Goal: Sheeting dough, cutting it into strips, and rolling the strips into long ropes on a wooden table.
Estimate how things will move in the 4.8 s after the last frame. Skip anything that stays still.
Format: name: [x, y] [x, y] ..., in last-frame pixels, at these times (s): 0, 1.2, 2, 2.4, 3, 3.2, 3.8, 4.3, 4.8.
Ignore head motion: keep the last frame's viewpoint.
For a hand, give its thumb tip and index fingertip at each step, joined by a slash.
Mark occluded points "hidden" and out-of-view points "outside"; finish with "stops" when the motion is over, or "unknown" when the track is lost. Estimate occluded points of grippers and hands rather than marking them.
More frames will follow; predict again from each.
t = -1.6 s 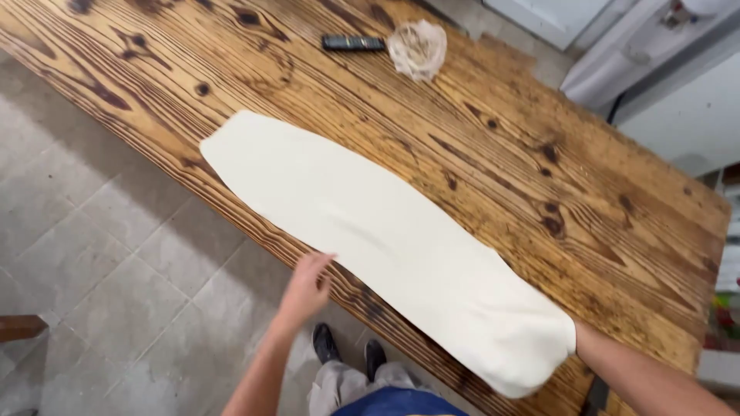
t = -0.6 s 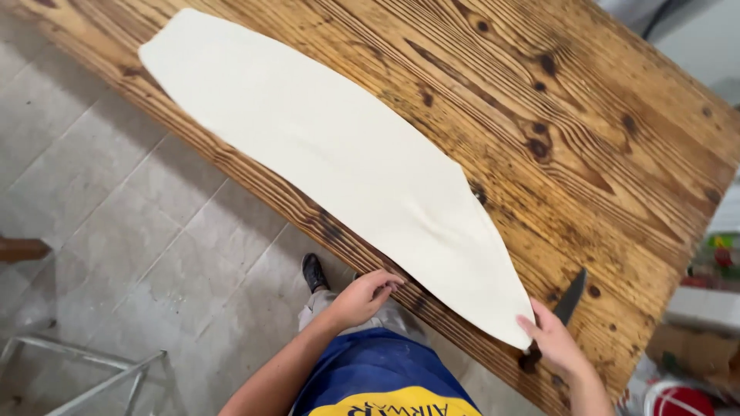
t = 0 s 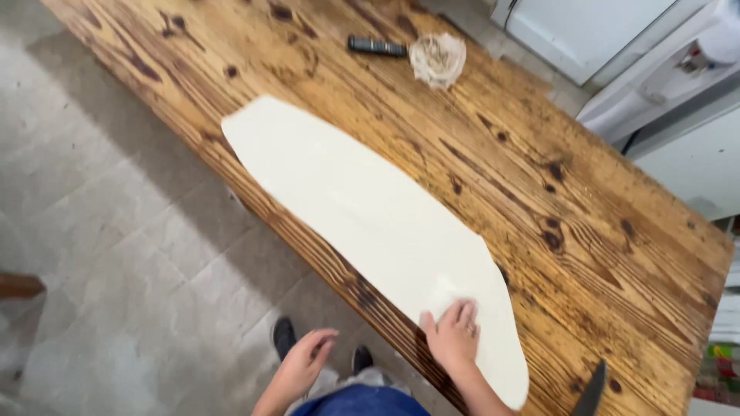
long white dough sheet: [382, 225] [376, 221] [356, 194] [350, 178] [353, 178] [359, 186] [373, 195] [378, 200] [384, 213]
left hand: [329, 346]/[337, 338] [227, 231]/[240, 221] [209, 163]/[206, 146] [213, 158]/[218, 159] [213, 170]/[239, 153] [228, 167]/[254, 153] [256, 149]/[285, 141] [264, 151]/[291, 142] [270, 190]/[296, 177]
right hand: [426, 316]/[461, 302] [333, 223]/[346, 202] [234, 165]/[243, 162] [229, 173]/[237, 163] [229, 167]/[244, 150] [243, 167]/[265, 151] [272, 165]/[295, 152] [296, 175]/[320, 164] [305, 220]/[327, 204]

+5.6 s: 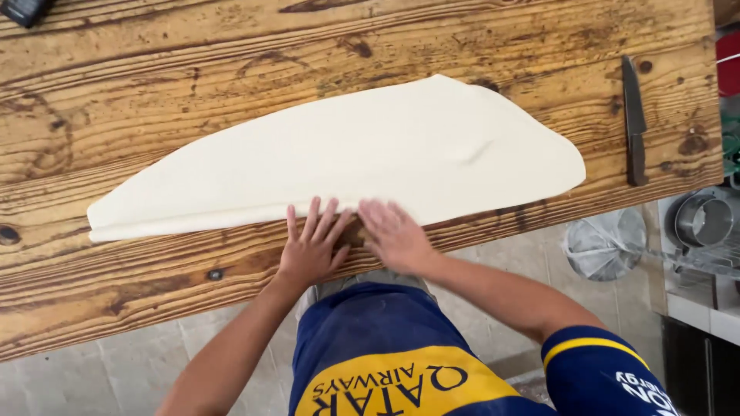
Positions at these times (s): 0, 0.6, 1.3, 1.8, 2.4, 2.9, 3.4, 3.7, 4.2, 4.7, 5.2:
long white dough sheet: [347, 159] [338, 160] [342, 154] [352, 162] [349, 153] [349, 152] [317, 159] [324, 154] [360, 156] [339, 164] [352, 154]
left hand: [347, 242]/[346, 207] [398, 222]/[401, 187] [438, 199]/[441, 181] [474, 209]/[469, 172] [453, 199]/[451, 158] [502, 208]/[505, 169] [518, 169]/[521, 130] [432, 206]/[424, 175] [241, 213]/[197, 214] [196, 227]/[164, 209] [181, 262]/[165, 235]
right hand: [366, 230]/[360, 199] [417, 204]/[423, 171] [475, 193]/[472, 179] [473, 199]/[471, 160] [479, 185]/[476, 150] [511, 194]/[509, 161] [542, 132]/[541, 98] [547, 150]/[543, 122] [604, 139]/[618, 114] [577, 166]/[606, 133] [336, 216]/[323, 191]

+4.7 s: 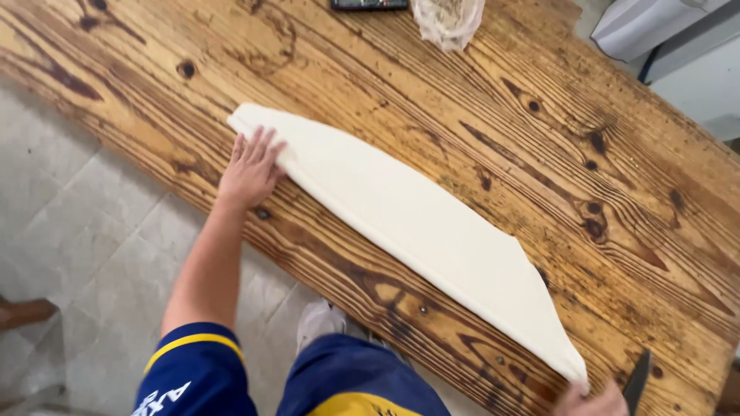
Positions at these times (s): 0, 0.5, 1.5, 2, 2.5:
long white dough sheet: [416, 223] [428, 223] [458, 243] [420, 236] [422, 231]
left hand: [288, 171]/[283, 143] [252, 181]/[263, 156] [494, 318]/[510, 327] [490, 366]/[489, 363] [367, 237]/[347, 207]
right hand: [574, 383]/[611, 378] [380, 253]/[389, 229] [449, 406]/[461, 398] [498, 383]/[517, 368] [525, 353]/[538, 335]

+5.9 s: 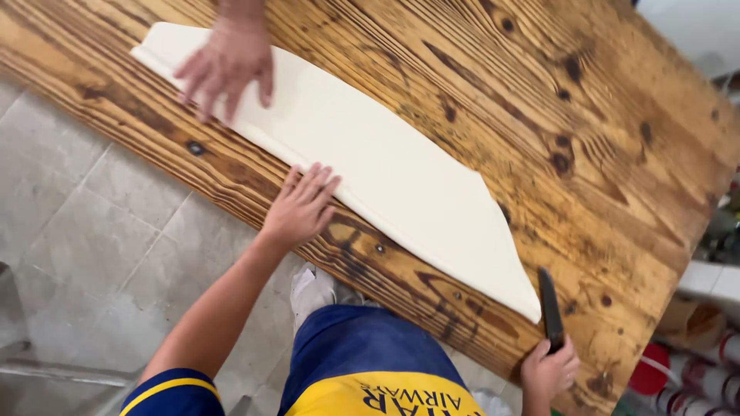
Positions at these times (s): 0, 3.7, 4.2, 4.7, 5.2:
dark kitchen knife: [552, 317] [596, 299] outside outside [340, 112]
left hand: [333, 207]/[335, 178] [186, 103]/[142, 75] [180, 85]/[141, 52] [183, 86]/[142, 54] [204, 110]/[182, 80]
right hand: [546, 343]/[568, 339] [506, 308]/[508, 290] [178, 69]/[152, 39] [193, 78]/[173, 57] [398, 216]/[351, 191]

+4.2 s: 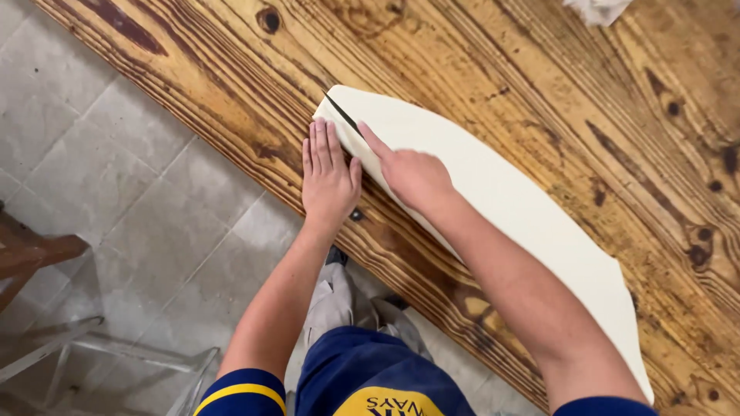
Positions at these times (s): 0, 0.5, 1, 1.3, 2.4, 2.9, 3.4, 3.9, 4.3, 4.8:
dark kitchen knife: [349, 120] [358, 134] [506, 281] [580, 348] outside outside outside [397, 356] [363, 317] [370, 236]
left hand: [360, 159]/[330, 125] [359, 158]/[328, 125] [387, 193]/[373, 163] [476, 295]/[477, 265] [629, 409]/[647, 379] [591, 394]/[621, 370] [477, 307]/[504, 286] [388, 195]/[381, 134] stops
right hand: [384, 161]/[359, 127] [392, 169]/[370, 141] [558, 315]/[513, 283] [631, 389]/[592, 358] outside outside outside [379, 366]/[406, 352] [338, 330]/[385, 309] [343, 261]/[383, 233]

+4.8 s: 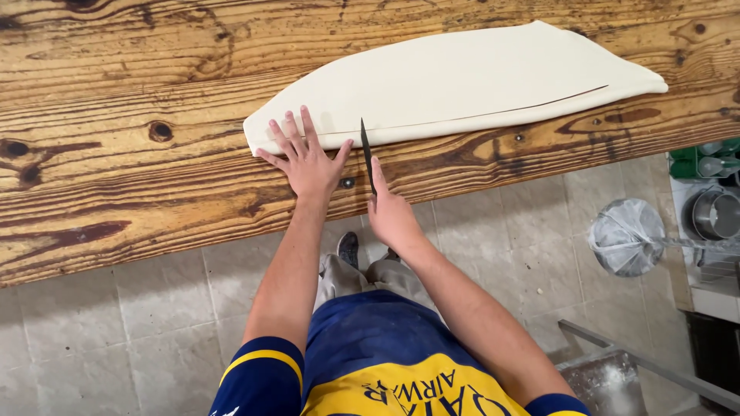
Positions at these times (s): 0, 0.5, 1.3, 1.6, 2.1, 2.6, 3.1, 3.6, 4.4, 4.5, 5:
dark kitchen knife: [369, 168] [385, 163] [499, 163] [479, 148] [578, 162] [573, 140] [615, 160] [621, 174] [678, 130] [668, 125] [645, 112]
left hand: [351, 141]/[302, 108] [350, 139]/[304, 108] [453, 124]/[410, 98] [453, 124]/[409, 98] [533, 120]/[493, 95] [529, 113]/[492, 89] [553, 131]/[520, 108] [589, 167]/[580, 134] [605, 100]/[569, 80] [607, 99]/[570, 78] [616, 96]/[571, 75]
right hand: [372, 201]/[374, 158] [380, 195]/[386, 149] [491, 192]/[499, 149] [482, 180]/[483, 141] [578, 185]/[583, 147] [571, 168]/[575, 129] [615, 182]/[617, 142] [616, 201]/[620, 173] [682, 154]/[679, 116] [673, 150]/[669, 113] [650, 144]/[649, 107]

